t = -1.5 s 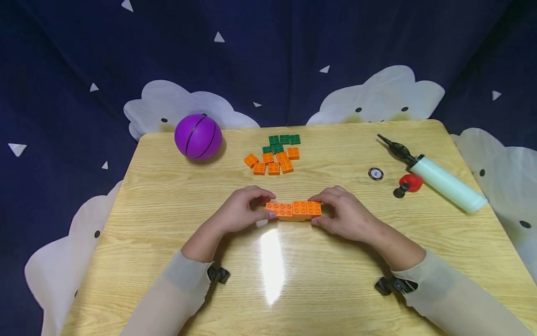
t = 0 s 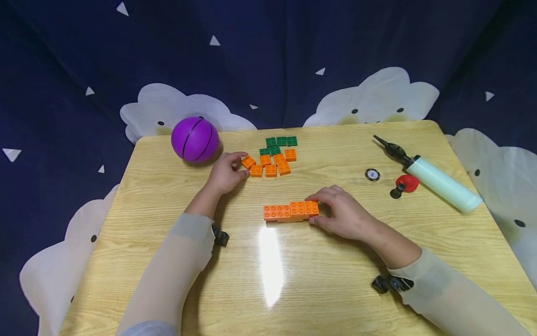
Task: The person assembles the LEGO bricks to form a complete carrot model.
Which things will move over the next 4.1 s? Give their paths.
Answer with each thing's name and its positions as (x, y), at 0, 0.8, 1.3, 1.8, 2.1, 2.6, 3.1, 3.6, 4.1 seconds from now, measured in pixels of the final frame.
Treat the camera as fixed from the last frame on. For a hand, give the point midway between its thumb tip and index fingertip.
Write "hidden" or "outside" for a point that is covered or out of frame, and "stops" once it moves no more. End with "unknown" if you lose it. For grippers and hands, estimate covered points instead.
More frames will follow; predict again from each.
small orange square brick: (248, 162) (246, 166) (241, 170) (240, 173) (243, 177) (252, 185) (262, 192) (272, 199) (280, 205)
left hand: (250, 163) (248, 167) (242, 171) (241, 175) (244, 178) (254, 186) (265, 193) (275, 201) (282, 207)

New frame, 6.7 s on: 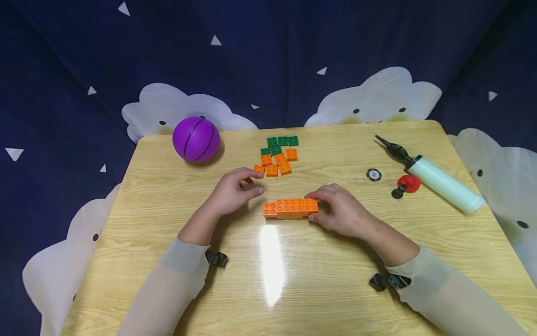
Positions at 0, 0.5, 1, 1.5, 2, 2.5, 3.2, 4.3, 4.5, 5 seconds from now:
small orange square brick: (258, 170) (258, 171) (258, 171) (257, 174) (254, 179) (253, 183) (261, 195) (268, 205) stops
left hand: (265, 184) (260, 172) (262, 171) (261, 175) (259, 180) (259, 183) (267, 197) (274, 207) stops

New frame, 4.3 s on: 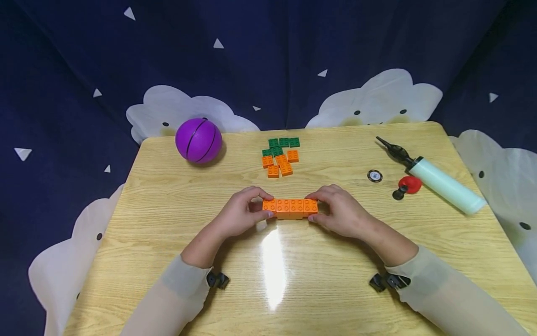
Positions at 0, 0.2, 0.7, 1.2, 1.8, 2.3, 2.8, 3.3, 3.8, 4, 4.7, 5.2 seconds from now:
small orange square brick: (274, 172) (274, 172) (274, 172) (274, 172) (274, 172) (274, 172) (274, 172) (274, 171) (273, 174) (272, 175) (268, 180) (265, 182)
left hand: (275, 208) (275, 208) (275, 209) (275, 208) (266, 188) (269, 179) (273, 173) (275, 172) (274, 174) (274, 176) (270, 180) (269, 182)

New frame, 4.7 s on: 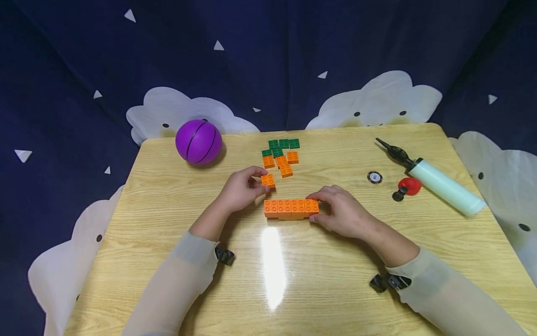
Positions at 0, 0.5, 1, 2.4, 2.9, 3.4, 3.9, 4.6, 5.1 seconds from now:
small orange square brick: (268, 181) (265, 183) (269, 193) (277, 203) stops
left hand: (270, 181) (269, 184) (272, 193) (280, 204) (280, 204) (280, 205) (280, 207) (269, 183) (266, 171)

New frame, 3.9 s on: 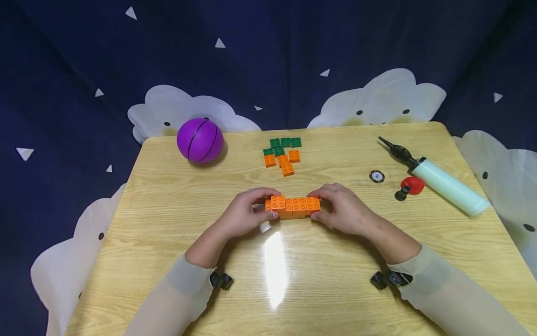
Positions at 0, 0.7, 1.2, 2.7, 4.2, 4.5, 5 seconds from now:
small orange square brick: (270, 161) (270, 161) (270, 161) (270, 162) (271, 172) (275, 174) (283, 185)
left hand: (281, 206) (270, 182) (268, 170) (271, 163) (272, 173) (275, 174) (284, 186)

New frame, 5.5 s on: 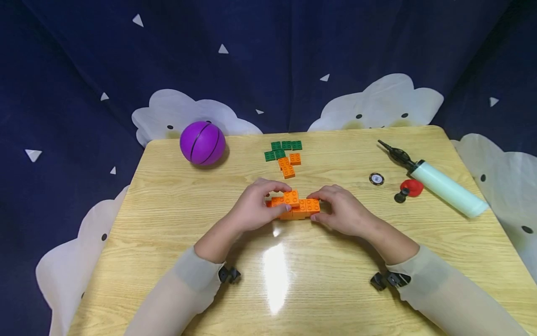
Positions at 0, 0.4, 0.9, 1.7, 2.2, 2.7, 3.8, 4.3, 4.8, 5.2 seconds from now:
left hand: (293, 199) (293, 204) (293, 204) (294, 204) (286, 206) (275, 209) stops
right hand: (311, 208) (311, 208) (311, 209) (312, 208) (311, 208) (316, 204) (306, 169) (300, 159) (298, 158) (302, 163)

